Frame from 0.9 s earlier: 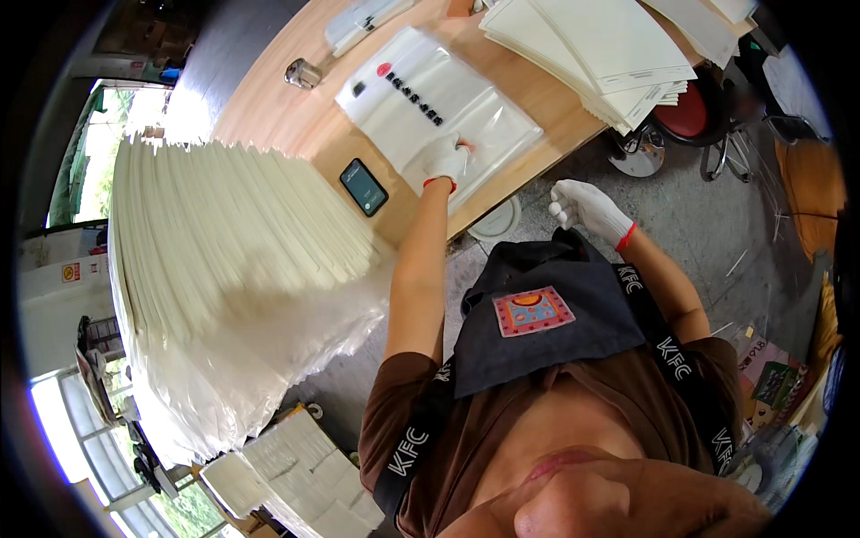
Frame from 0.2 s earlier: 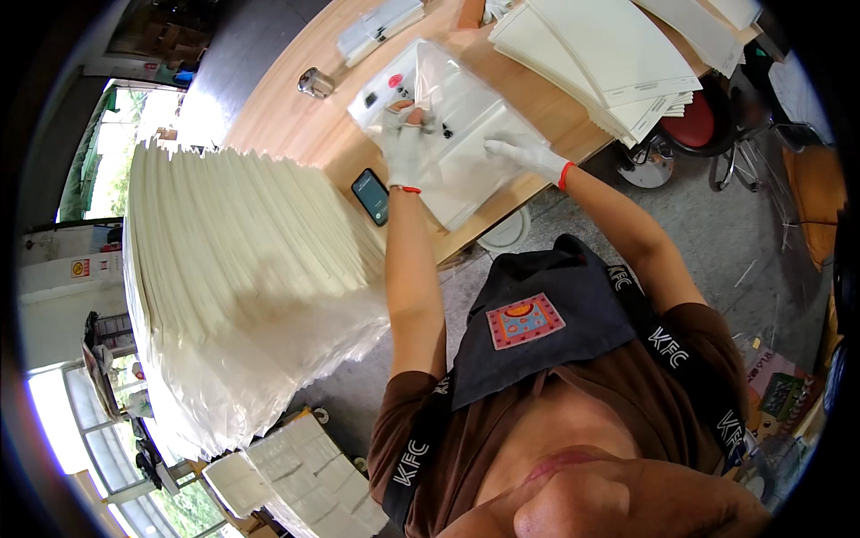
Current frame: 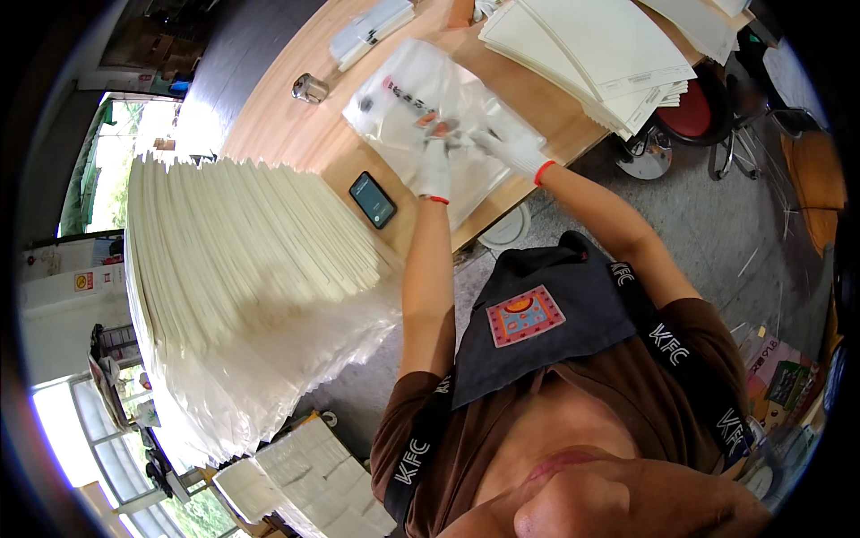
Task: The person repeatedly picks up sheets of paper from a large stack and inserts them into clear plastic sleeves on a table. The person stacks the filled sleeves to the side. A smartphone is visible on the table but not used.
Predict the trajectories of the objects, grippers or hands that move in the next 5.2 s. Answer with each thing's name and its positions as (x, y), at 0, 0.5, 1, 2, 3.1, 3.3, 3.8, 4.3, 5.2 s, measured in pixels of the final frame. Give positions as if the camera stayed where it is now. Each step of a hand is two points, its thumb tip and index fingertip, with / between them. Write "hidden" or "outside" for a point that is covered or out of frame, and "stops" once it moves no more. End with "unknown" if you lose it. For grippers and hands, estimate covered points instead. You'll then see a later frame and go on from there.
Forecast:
clear plastic sleeve with printed characters: (443, 118) (478, 144) (466, 102) (461, 133) (444, 141) (454, 148) (478, 180) (477, 169) (391, 179)
cream paper sheets: (607, 43) (607, 43) (610, 36) (588, 123) (495, 149) (486, 172) (480, 193) (469, 158) (351, 182)
left hand: (437, 123)/(428, 114) (543, 167)/(550, 143) (505, 140)/(506, 133) (558, 191)/(542, 159) (540, 166)/(553, 146) (507, 186)/(509, 171) (463, 273)/(458, 275) (478, 287)/(473, 280) (383, 269)/(368, 270)
right hand: (476, 143)/(481, 139) (500, 156)/(503, 147) (595, 109)/(589, 82) (593, 156)/(584, 140) (497, 171)/(502, 154) (521, 202)/(520, 178) (576, 217)/(580, 208) (586, 219)/(598, 222) (475, 186)/(452, 190)

